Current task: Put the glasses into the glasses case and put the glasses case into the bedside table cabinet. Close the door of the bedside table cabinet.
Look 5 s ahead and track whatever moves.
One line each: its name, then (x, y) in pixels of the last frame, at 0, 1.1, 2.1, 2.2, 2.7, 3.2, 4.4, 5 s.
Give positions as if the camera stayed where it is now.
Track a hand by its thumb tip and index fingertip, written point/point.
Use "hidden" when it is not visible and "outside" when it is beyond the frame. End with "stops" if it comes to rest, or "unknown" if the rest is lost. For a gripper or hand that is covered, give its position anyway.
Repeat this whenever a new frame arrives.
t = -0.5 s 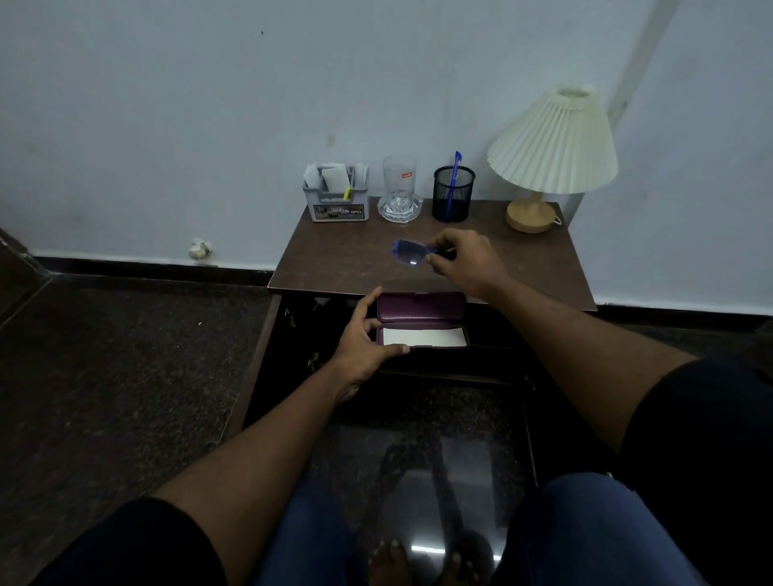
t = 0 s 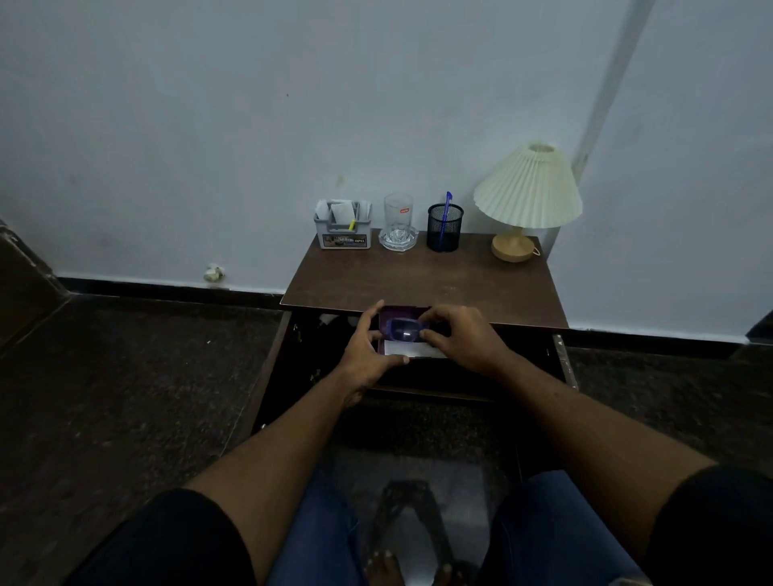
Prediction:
blue-framed glasses: (419, 329) (438, 355) hidden hidden hidden hidden hidden hidden
maroon glasses case: (412, 337) (439, 342) (437, 345) (438, 344) (442, 345) (447, 363) hidden hidden
left hand: (412, 363)/(384, 303) (422, 373)/(402, 315) (412, 340)/(402, 329) (414, 340)/(402, 328) (412, 327)/(414, 337) (418, 355)/(415, 357) (448, 345)/(447, 345) (403, 350)/(402, 342)
right hand: (424, 332)/(420, 321) (479, 319)/(464, 333) (460, 345)/(469, 333) (460, 345)/(469, 332) (466, 332)/(469, 342) (475, 360)/(486, 356) (486, 339)/(488, 339) (482, 350)/(484, 347)

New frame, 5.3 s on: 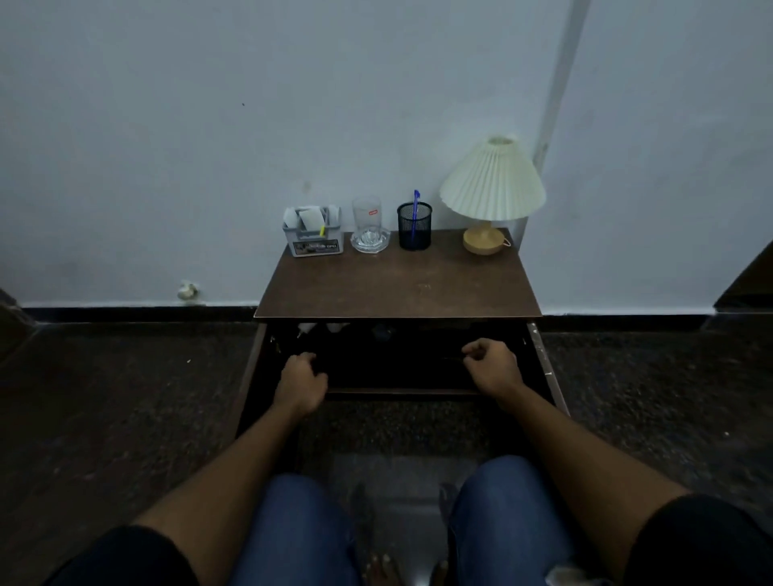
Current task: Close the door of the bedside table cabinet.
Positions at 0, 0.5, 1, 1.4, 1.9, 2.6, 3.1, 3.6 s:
brown wooden cabinet door: (254, 389) (256, 393) (274, 389) (290, 387) (307, 391) (323, 371) (327, 363) (327, 361)
brown wooden cabinet door: (545, 381) (549, 403) (544, 408) (519, 406) (484, 396) (464, 364) (462, 356) (463, 351)
left hand: (320, 376)/(313, 360) (243, 442)/(232, 448) (263, 443)/(274, 451) (298, 428)/(305, 437) (331, 404)/(337, 414) (359, 373)/(363, 385) (370, 353)/(374, 363) (373, 339)/(379, 350)
right hand: (467, 360)/(463, 355) (521, 413)/(553, 386) (555, 444)/(551, 450) (518, 454)/(524, 471) (453, 414)/(453, 433) (423, 372)/(419, 386) (414, 354)/(413, 372) (411, 339)/(410, 356)

